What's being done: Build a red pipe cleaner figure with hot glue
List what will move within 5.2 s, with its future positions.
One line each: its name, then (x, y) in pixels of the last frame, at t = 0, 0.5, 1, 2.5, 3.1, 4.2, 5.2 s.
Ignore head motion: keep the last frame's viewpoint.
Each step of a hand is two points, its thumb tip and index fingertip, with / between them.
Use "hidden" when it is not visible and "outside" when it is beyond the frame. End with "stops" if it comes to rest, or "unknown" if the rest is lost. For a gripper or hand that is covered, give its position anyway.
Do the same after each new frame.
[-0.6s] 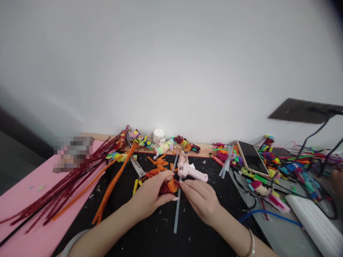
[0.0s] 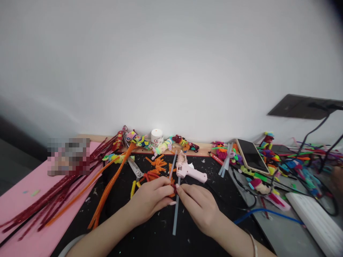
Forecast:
coiled red glitter pipe cleaner: (176, 188) (175, 196) (184, 179) (174, 194) (173, 191) (174, 182) (174, 183)
red and orange pipe cleaner figure: (170, 192) (164, 199) (157, 173) stops
left hand: (172, 198)/(172, 200) (172, 201)/(168, 204) (162, 177)/(159, 163) (171, 196)/(175, 191) (172, 194)/(173, 187) (171, 182)/(169, 176) (172, 182)/(168, 179)
right hand: (185, 198)/(175, 191) (188, 206)/(178, 200) (189, 183)/(187, 188) (174, 194)/(177, 197) (175, 190)/(177, 189) (180, 182)/(179, 180) (178, 183)/(177, 184)

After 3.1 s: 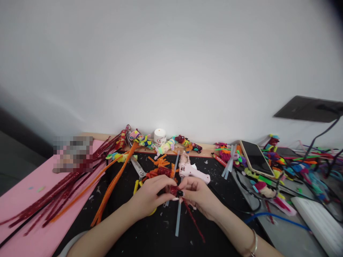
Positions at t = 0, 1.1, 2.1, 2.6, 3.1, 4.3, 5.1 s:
coiled red glitter pipe cleaner: (176, 191) (177, 183) (177, 184) (179, 188) (179, 189) (177, 187) (178, 186)
left hand: (175, 195)/(176, 188) (174, 183)/(172, 176) (175, 183)/(171, 179) (175, 188)/(176, 185) (176, 189)/(176, 185) (176, 189)/(177, 187) (176, 187)/(175, 184)
right hand: (178, 191)/(180, 189) (184, 183)/(182, 181) (181, 184)/(180, 185) (180, 184)/(182, 194) (179, 187)/(183, 200) (178, 186)/(182, 201) (179, 185)/(181, 198)

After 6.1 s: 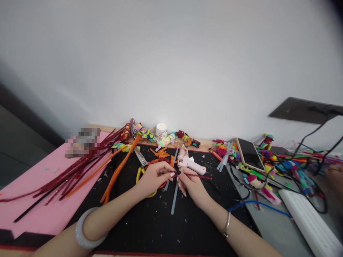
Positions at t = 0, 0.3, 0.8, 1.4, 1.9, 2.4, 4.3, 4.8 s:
coiled red glitter pipe cleaner: (176, 173) (177, 174) (176, 173) (176, 173) (176, 173) (177, 174) (169, 162) (169, 163)
left hand: (175, 174)/(174, 174) (175, 174)/(175, 171) (175, 175)/(173, 174) (175, 174)/(173, 174) (174, 176)/(173, 178) (173, 176)/(176, 181) (169, 160)/(164, 163) (168, 161)/(163, 163)

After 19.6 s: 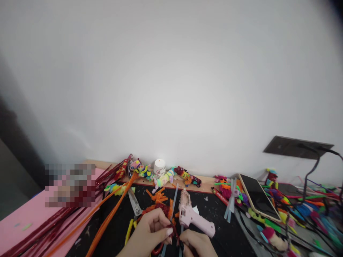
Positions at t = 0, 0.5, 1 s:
left hand: (175, 229)/(167, 227) (177, 234)/(171, 226) (178, 236)/(170, 228)

